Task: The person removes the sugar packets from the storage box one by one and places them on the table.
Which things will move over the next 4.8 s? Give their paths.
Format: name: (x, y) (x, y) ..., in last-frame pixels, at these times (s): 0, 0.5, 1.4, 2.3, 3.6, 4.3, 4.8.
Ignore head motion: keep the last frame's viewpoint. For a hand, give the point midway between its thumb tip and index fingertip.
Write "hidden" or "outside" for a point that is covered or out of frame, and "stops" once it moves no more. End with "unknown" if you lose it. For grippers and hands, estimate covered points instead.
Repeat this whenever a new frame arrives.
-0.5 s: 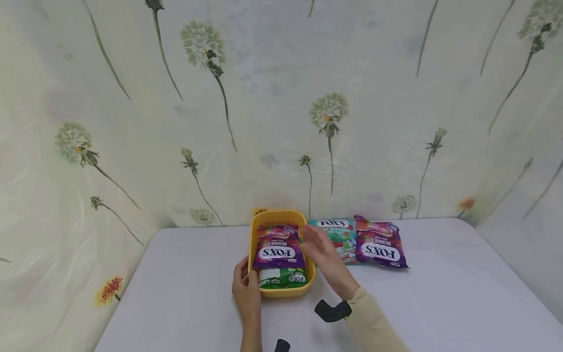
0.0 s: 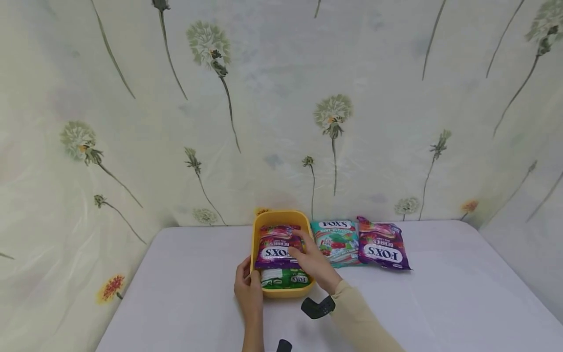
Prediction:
purple Fox's Berries candy packet: (279, 247) (279, 247) (278, 244) (279, 243) (288, 245) (299, 248) (305, 251)
right hand: (302, 237) (302, 238) (296, 237) (299, 233) (313, 236) (325, 241) (332, 244)

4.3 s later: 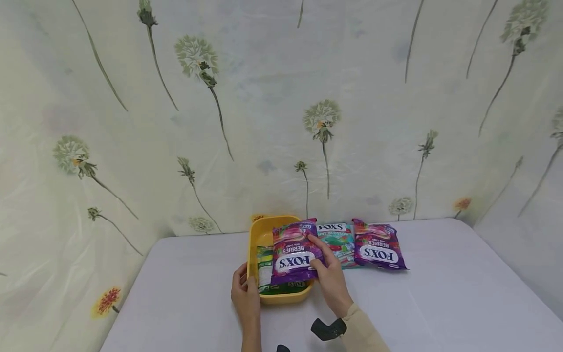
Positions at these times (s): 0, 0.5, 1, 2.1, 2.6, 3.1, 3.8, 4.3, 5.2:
purple Fox's Berries candy packet: (295, 252) (300, 255) (306, 258) (320, 263) (327, 267) (335, 269) (341, 272) (344, 277) (342, 287)
right hand: (320, 244) (327, 247) (333, 249) (347, 255) (354, 258) (362, 260) (367, 264) (369, 268) (364, 273)

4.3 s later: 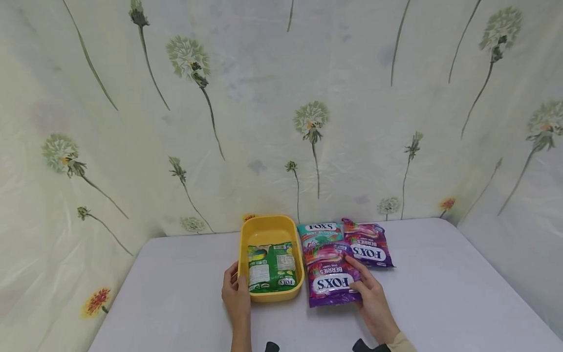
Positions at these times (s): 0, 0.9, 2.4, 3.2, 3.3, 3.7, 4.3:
purple Fox's Berries candy packet: (333, 275) (331, 284) (331, 287) (334, 281) stops
right hand: (357, 265) (352, 270) (353, 264) (291, 254) (288, 253) stops

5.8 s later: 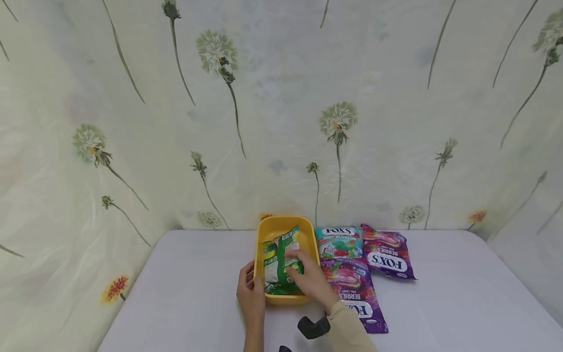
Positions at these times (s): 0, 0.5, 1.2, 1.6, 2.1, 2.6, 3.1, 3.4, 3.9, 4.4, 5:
green Fox's candy packet: (282, 261) (282, 261) (283, 257) (285, 256) (288, 256) (294, 259) (303, 260) (307, 261) (315, 264) (322, 265) (331, 267)
right hand: (296, 259) (298, 257) (301, 252) (305, 250) (312, 246) (320, 249) (329, 249) (332, 250) (341, 251) (349, 252) (357, 255)

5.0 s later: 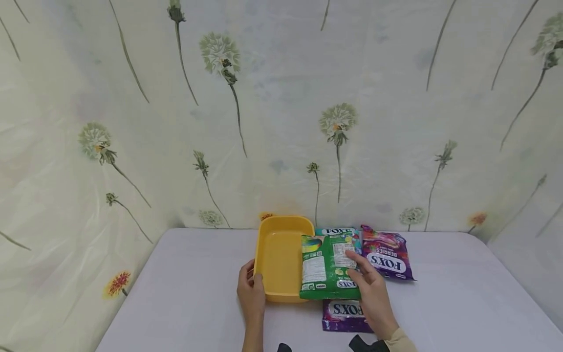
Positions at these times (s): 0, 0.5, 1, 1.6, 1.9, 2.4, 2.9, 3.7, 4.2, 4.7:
green Fox's candy packet: (330, 267) (337, 268) (349, 270) (359, 274) (371, 278) (388, 289) (394, 294) (398, 298) stops
right hand: (356, 255) (365, 256) (376, 257) (387, 259) (401, 263) (420, 278) (424, 285) (432, 290) (428, 295) (430, 297)

